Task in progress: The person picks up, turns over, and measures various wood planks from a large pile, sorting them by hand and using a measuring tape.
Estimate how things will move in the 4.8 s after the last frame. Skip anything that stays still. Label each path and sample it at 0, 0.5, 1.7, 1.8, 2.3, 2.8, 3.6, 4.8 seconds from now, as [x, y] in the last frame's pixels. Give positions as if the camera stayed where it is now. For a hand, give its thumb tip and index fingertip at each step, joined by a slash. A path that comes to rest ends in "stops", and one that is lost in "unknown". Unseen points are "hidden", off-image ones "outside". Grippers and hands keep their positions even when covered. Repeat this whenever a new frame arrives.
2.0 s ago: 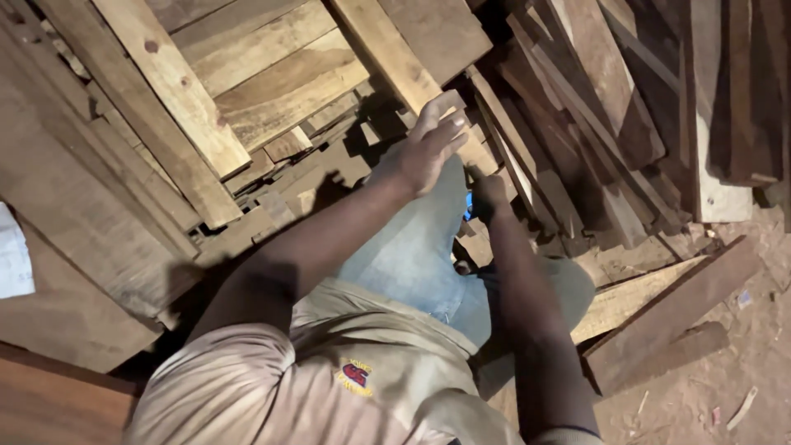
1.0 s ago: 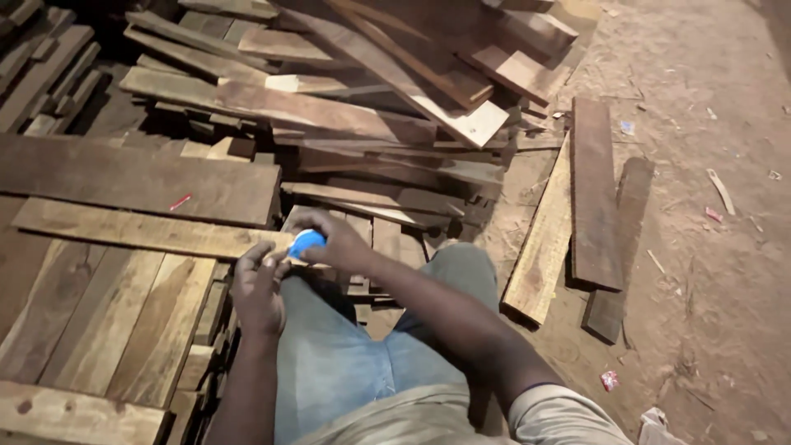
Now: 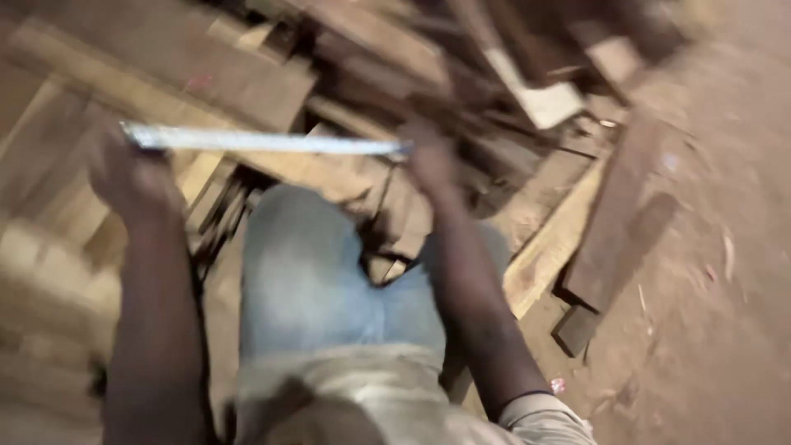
blue tape measure with red strap: [405, 150] [380, 149] [351, 167] [366, 168] [358, 164] [354, 166] [344, 173] [356, 197]
left hand: [108, 130]/[117, 136] [88, 180]/[51, 192] [185, 187]/[121, 177] [190, 180]/[122, 170] [186, 175]/[115, 161] [183, 179]/[111, 164] [176, 193]/[108, 180] [184, 198]/[119, 182]
right hand: [410, 140]/[405, 129] [380, 149]/[381, 143] [353, 174]/[364, 169] [369, 172]/[374, 167] [376, 170]/[376, 167] [364, 170]/[369, 171] [352, 181]/[353, 174] [341, 176]/[341, 185]

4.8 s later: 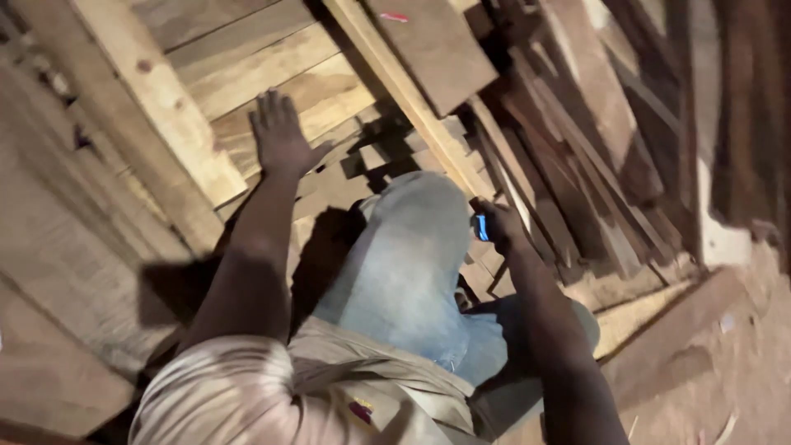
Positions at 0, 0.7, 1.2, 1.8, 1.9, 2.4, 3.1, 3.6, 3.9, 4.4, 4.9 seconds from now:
blue tape measure with red strap: [482, 227] hidden hidden hidden [590, 384] [516, 419] [520, 382] [742, 288] [589, 243] [538, 234] [536, 226]
long pale yellow plank: [398, 89] [384, 7] [397, 17] [466, 124] [473, 124] [614, 194] [672, 207] outside hidden hidden hidden
wide dark brown board: [433, 47] [433, 47] [433, 47] [433, 47] [433, 47] [433, 47] [433, 47] [433, 47] [433, 47] [447, 29] [420, 13]
left hand: [332, 143]/[282, 95] [346, 132]/[300, 82] [337, 128]/[291, 86] [466, 102]/[451, 74] [476, 104]/[473, 86] [635, 161]/[652, 133] [641, 187]/[628, 186] [565, 218]/[550, 198] [561, 197]/[551, 182] [461, 70]/[445, 72] [431, 67]/[422, 86]
right hand: [480, 200]/[473, 206] [483, 194]/[499, 190] [501, 200]/[510, 198] [580, 341]/[624, 320] [564, 370]/[618, 347] [548, 401]/[523, 360] [538, 355]/[534, 332] outside/[776, 271] [630, 208]/[612, 195] [558, 196]/[551, 189] [550, 189]/[545, 182]

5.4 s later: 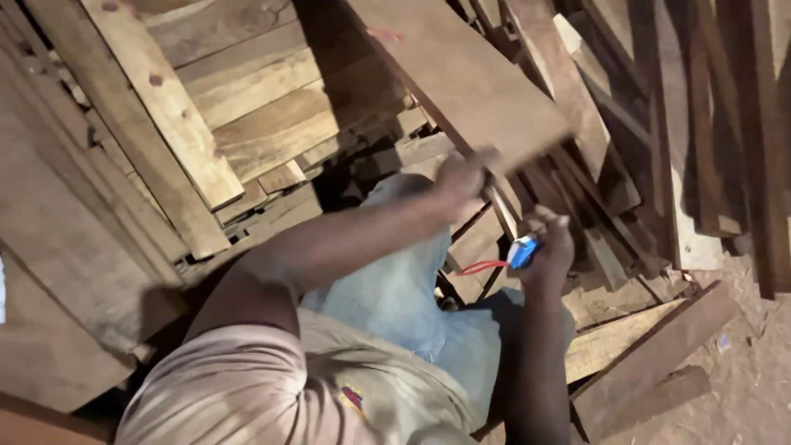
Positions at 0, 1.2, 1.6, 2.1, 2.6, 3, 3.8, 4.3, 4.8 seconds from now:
blue tape measure with red strap: [522, 252] [520, 270] [523, 280] [522, 277] [520, 286] [618, 435] outside outside [470, 264]
wide dark brown board: [457, 74] [486, 224] [553, 263] [541, 264] [463, 245] [514, 318] outside hidden hidden
left hand: [495, 153]/[493, 169] [537, 285]/[524, 253] [519, 345]/[510, 319] [486, 354]/[480, 324] [493, 169]/[488, 163] [458, 127]/[462, 138] outside [693, 82]/[665, 54] [391, 139]/[388, 144]
right hand: [566, 215]/[538, 206] [529, 253]/[526, 252] [534, 249]/[529, 253] [532, 242]/[529, 243] [526, 252]/[537, 249] [624, 398]/[657, 397] outside outside [487, 237]/[501, 206]

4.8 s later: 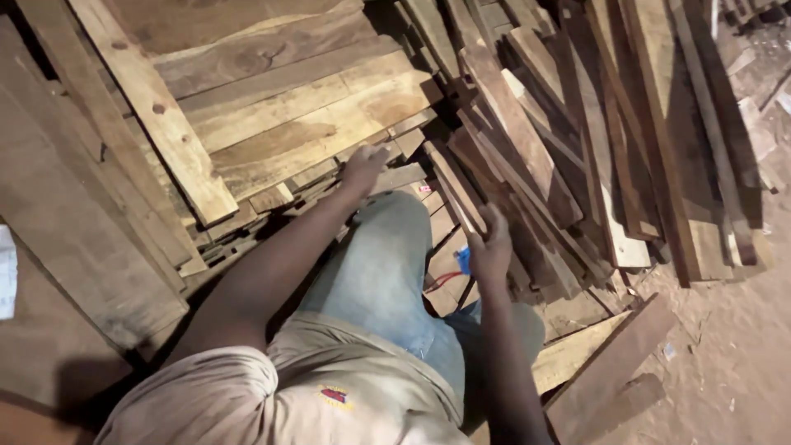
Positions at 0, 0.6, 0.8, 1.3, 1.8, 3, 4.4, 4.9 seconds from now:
blue tape measure with red strap: [465, 260] [473, 248] [467, 249] [462, 243] [468, 245] [509, 230] [412, 136] [459, 240]
pale plank with dark knots: [154, 105] [154, 105] [181, 121] [262, 128] [354, 110] [432, 143] hidden hidden
left hand: [388, 149]/[385, 156] [242, 132]/[191, 119] [220, 151]/[176, 141] [314, 154]/[259, 156] [376, 114]/[374, 120] [428, 136]/[431, 136] [409, 162]/[304, 61] [296, 95]/[246, 81]
right hand: [479, 233]/[491, 204] [484, 218]/[487, 200] [474, 216]/[479, 199] [468, 213]/[470, 193] [472, 207]/[480, 197] [523, 199]/[517, 199] [407, 86]/[398, 71] [466, 201]/[461, 192]

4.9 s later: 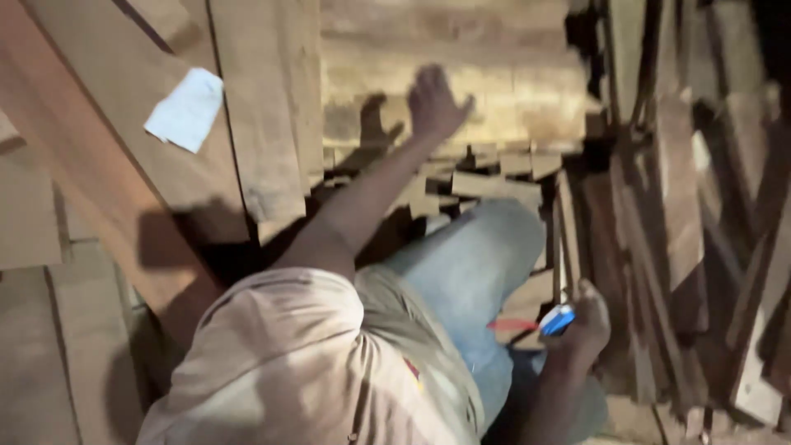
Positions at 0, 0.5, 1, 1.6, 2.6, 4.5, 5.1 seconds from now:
blue tape measure with red strap: [556, 320] [567, 322] [562, 320] [569, 323] [632, 307] [557, 354] outside
narrow tan plank: [304, 87] [330, 70] [436, 110] [549, 127] [579, 206] [743, 285] outside
left hand: [473, 98]/[435, 63] [343, 73]/[309, 56] [421, 107]/[376, 87] [524, 105]/[507, 110] [650, 270]/[632, 292] [627, 60]/[627, 75] outside
right hand: [587, 289]/[584, 275] [603, 295]/[603, 284] [593, 292]/[597, 282] [602, 297]/[606, 287] [695, 310]/[664, 269] [586, 337]/[594, 304] outside

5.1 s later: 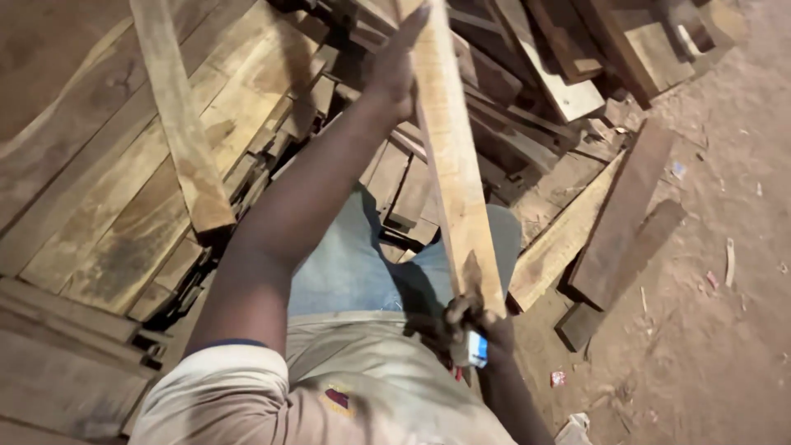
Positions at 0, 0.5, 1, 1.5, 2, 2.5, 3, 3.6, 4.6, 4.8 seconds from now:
blue tape measure with red strap: [473, 349] [478, 313] [604, 147] [435, 228] [417, 229] [412, 230] [420, 233] [427, 335] [587, 291] [531, 250]
narrow tan plank: [451, 155] [522, 139] hidden hidden hidden hidden hidden hidden hidden hidden
pale greyish-yellow plank: [179, 111] [179, 111] [179, 111] [199, 164] [212, 188] [212, 190] [183, 143] [533, 142] hidden hidden
left hand: [425, 14]/[446, 25] [483, 97]/[482, 96] [267, 153]/[254, 152] [247, 206]/[188, 195] [238, 214]/[244, 214] [230, 211]/[226, 221] [214, 222]/[187, 231] [441, 233]/[426, 195] [271, 192]/[238, 182] [199, 209]/[144, 213]
right hand: [490, 317]/[462, 294] [510, 278]/[480, 274] [655, 110]/[650, 86] [430, 189]/[428, 180] [407, 193]/[408, 182] [403, 197]/[404, 185] [408, 205]/[413, 187] [413, 305]/[419, 258] [615, 257]/[591, 247] [556, 202]/[540, 219]

